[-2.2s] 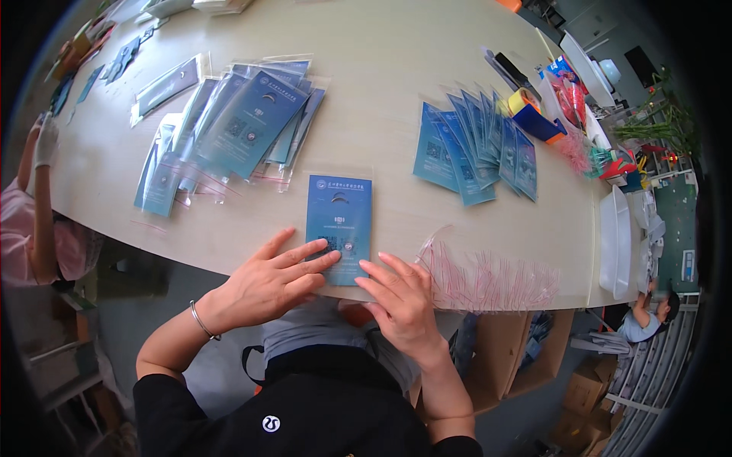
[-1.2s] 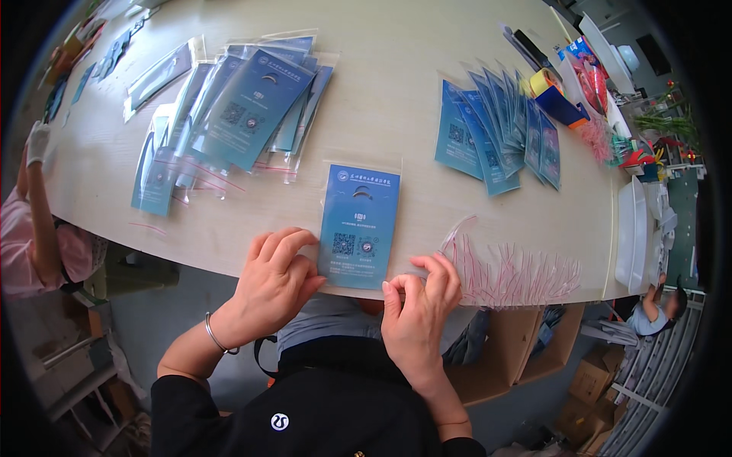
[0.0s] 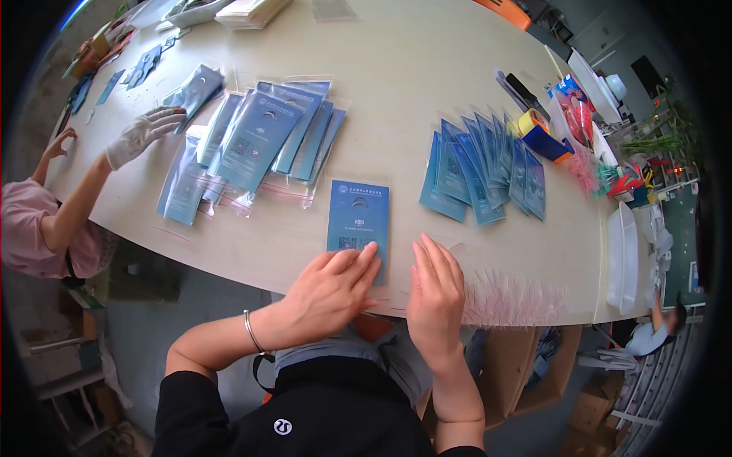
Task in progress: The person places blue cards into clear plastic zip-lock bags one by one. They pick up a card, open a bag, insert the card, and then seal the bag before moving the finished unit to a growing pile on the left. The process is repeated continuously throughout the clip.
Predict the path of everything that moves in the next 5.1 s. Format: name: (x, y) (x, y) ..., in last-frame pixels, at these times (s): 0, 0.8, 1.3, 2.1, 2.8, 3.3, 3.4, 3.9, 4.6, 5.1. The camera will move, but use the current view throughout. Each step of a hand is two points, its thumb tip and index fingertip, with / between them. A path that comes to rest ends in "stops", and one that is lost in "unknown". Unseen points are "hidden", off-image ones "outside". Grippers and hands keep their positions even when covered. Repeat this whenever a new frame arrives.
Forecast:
blue card in clear bag: (358, 228) (353, 226) (348, 225) (350, 249) (350, 249) (350, 249) (348, 248) (380, 212) (434, 187) (434, 187)
blue card in clear bag: (256, 141) (256, 141) (256, 141) (256, 141) (256, 141) (256, 141) (256, 141) (256, 141) (368, 232) (366, 232)
thin red and clear peel strip: (364, 300) (361, 323) (520, 305) hidden hidden hidden hidden hidden hidden hidden
thin red and clear peel strip: hidden hidden hidden hidden hidden hidden hidden hidden (327, 293) (360, 300)
left hand: (360, 303)/(375, 258) (343, 278)/(377, 252) (334, 276)/(371, 251) (312, 316)/(315, 292) (310, 299)/(306, 293) (311, 298)/(306, 289) (310, 298)/(313, 284) (326, 289)/(338, 233) (341, 277)/(373, 249) (356, 277)/(384, 245)
right hand: (419, 269)/(420, 243) (378, 344)/(385, 339) (517, 330)/(518, 326) (371, 315)/(376, 306) (372, 304)/(381, 303) (370, 302)/(386, 298) (371, 300)/(386, 296) (388, 281)/(394, 251) (397, 302)/(394, 282) (387, 306)/(391, 295)

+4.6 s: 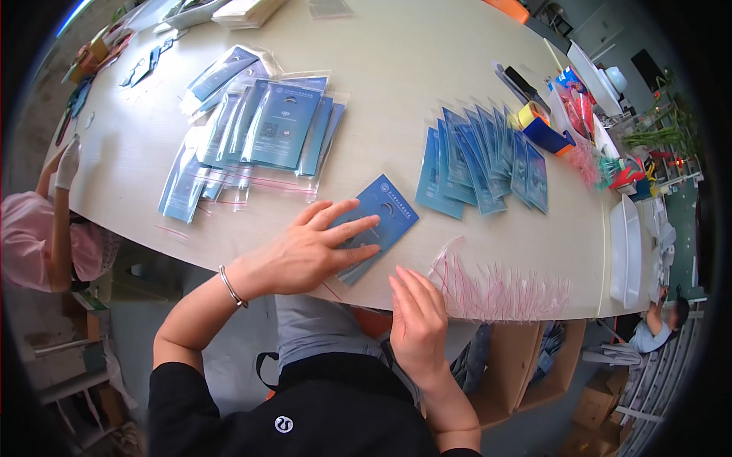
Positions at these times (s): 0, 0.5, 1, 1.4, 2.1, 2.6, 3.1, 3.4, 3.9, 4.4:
blue card in clear bag: (368, 226) (366, 226) (356, 217) (355, 216) (352, 244) (352, 246) (353, 245) (353, 244) (347, 238) (436, 183)
thin red and clear peel strip: (328, 288) (362, 295) (520, 302) (524, 291) hidden hidden hidden hidden hidden hidden
left hand: (342, 272)/(374, 244) (357, 272)/(385, 240) (345, 264)/(371, 226) (342, 262)/(370, 224) (342, 301)/(360, 263) (311, 302)/(306, 292) (310, 290)/(303, 285) (307, 290)/(303, 284) (329, 320)/(349, 280) (313, 209)/(300, 148)
right hand: (398, 297)/(395, 276) (388, 301)/(393, 290) (500, 323)/(503, 326) (513, 315)/(515, 314) (378, 310)/(371, 291) (372, 308)/(379, 304) (374, 301)/(382, 302) (374, 299)/(383, 302) (366, 303)/(367, 280) (435, 233)/(452, 206)

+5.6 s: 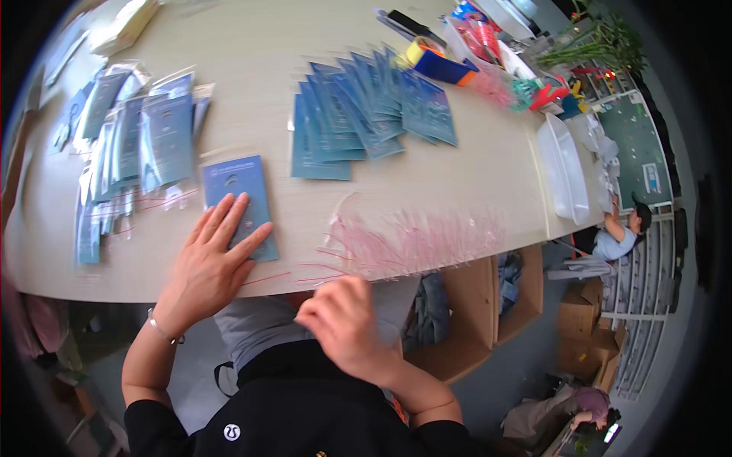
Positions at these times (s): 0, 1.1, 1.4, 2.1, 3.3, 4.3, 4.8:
blue card in clear bag: (241, 209) (240, 215) (239, 216) (240, 243) (247, 232) (294, 148) (292, 156)
blue card in clear bag: (168, 139) (168, 139) (168, 139) (168, 139) (168, 139) (174, 147) (225, 215)
thin red and clear peel strip: (269, 278) (492, 237) (497, 229) hidden hidden hidden hidden
right hand: (297, 321)/(301, 310) (487, 257)/(492, 259) (485, 251)/(496, 247) (288, 294)/(292, 287) (286, 278)/(300, 277) (294, 216)/(312, 178) (300, 269)/(293, 252)

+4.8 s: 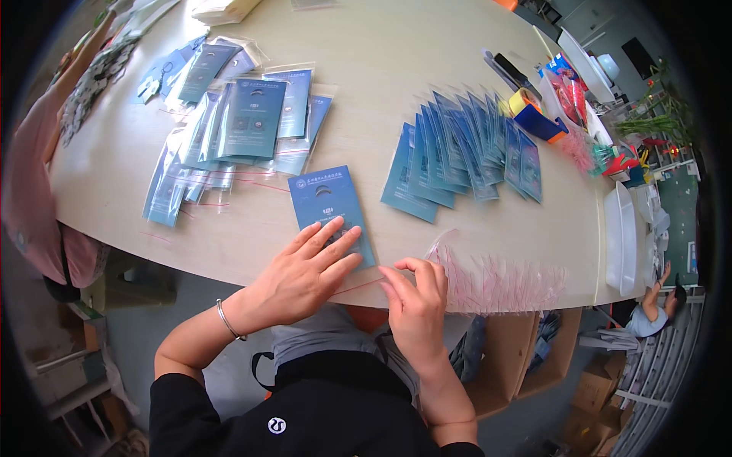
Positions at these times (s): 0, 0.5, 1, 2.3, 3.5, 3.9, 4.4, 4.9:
blue card in clear bag: (332, 219) (332, 214) (333, 215) (334, 212) (341, 241) (341, 241) (342, 238) (388, 184)
thin red and clear peel strip: (355, 287) (353, 284) (347, 285) (549, 289) hidden hidden hidden hidden
left hand: (335, 282)/(358, 256) (328, 278)/(360, 253) (326, 277)/(358, 255) (313, 275)/(349, 254) (305, 299)/(295, 289) (300, 292)/(292, 290) (302, 288)/(303, 276) (294, 203)/(308, 159)
right hand: (388, 286)/(386, 269) (375, 289)/(381, 277) (372, 287)/(381, 276) (544, 308)/(548, 310) (363, 299)/(373, 297) (365, 296)/(376, 298) (374, 289)/(385, 288) (408, 244)/(411, 214)

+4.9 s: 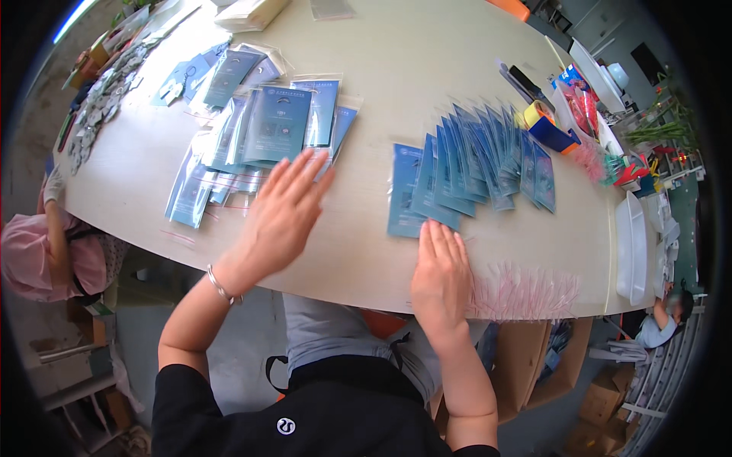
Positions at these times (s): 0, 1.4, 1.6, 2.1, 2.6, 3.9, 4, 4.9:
blue card in clear bag: (407, 194) (431, 195) stops
blue card in clear bag: (319, 112) (346, 240) (352, 241) (351, 236) (346, 233) (352, 247) (351, 247) (359, 247)
left hand: (316, 211)/(331, 168) (346, 310)/(356, 283) (348, 291)/(370, 248) (354, 292)/(375, 247) (346, 290)/(368, 242) (346, 313)/(366, 264) (334, 319)/(349, 276) (319, 297)/(313, 293)
right hand: (425, 252)/(428, 223) (353, 293)/(366, 250) (372, 299)/(379, 274) (391, 304)/(397, 290) (377, 321)/(382, 313) (380, 312)/(377, 298) (379, 310)/(380, 298) (380, 300)/(392, 301)

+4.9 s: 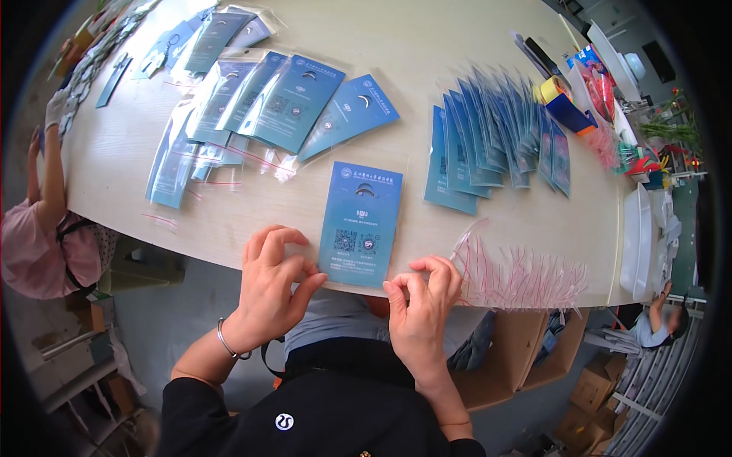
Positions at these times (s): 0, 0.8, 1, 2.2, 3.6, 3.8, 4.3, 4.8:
blue card in clear bag: (360, 224) (357, 211) (410, 175) (444, 166) stops
blue card in clear bag: (348, 115) (348, 115) (348, 115) (352, 198) (360, 221) stops
left hand: (316, 280)/(308, 276) (341, 305)/(362, 262) (349, 268)/(358, 202) (362, 254)/(369, 186) (347, 295)/(363, 237) (318, 297)/(320, 275) (320, 283)/(310, 274) (317, 279)/(308, 275)
right hand: (382, 283)/(396, 285) (376, 280)/(377, 253) (416, 244)/(431, 213) (391, 274)/(399, 270) (388, 295)/(381, 276) (383, 298)/(383, 280) (383, 287)/(398, 288) (387, 282)/(400, 286)

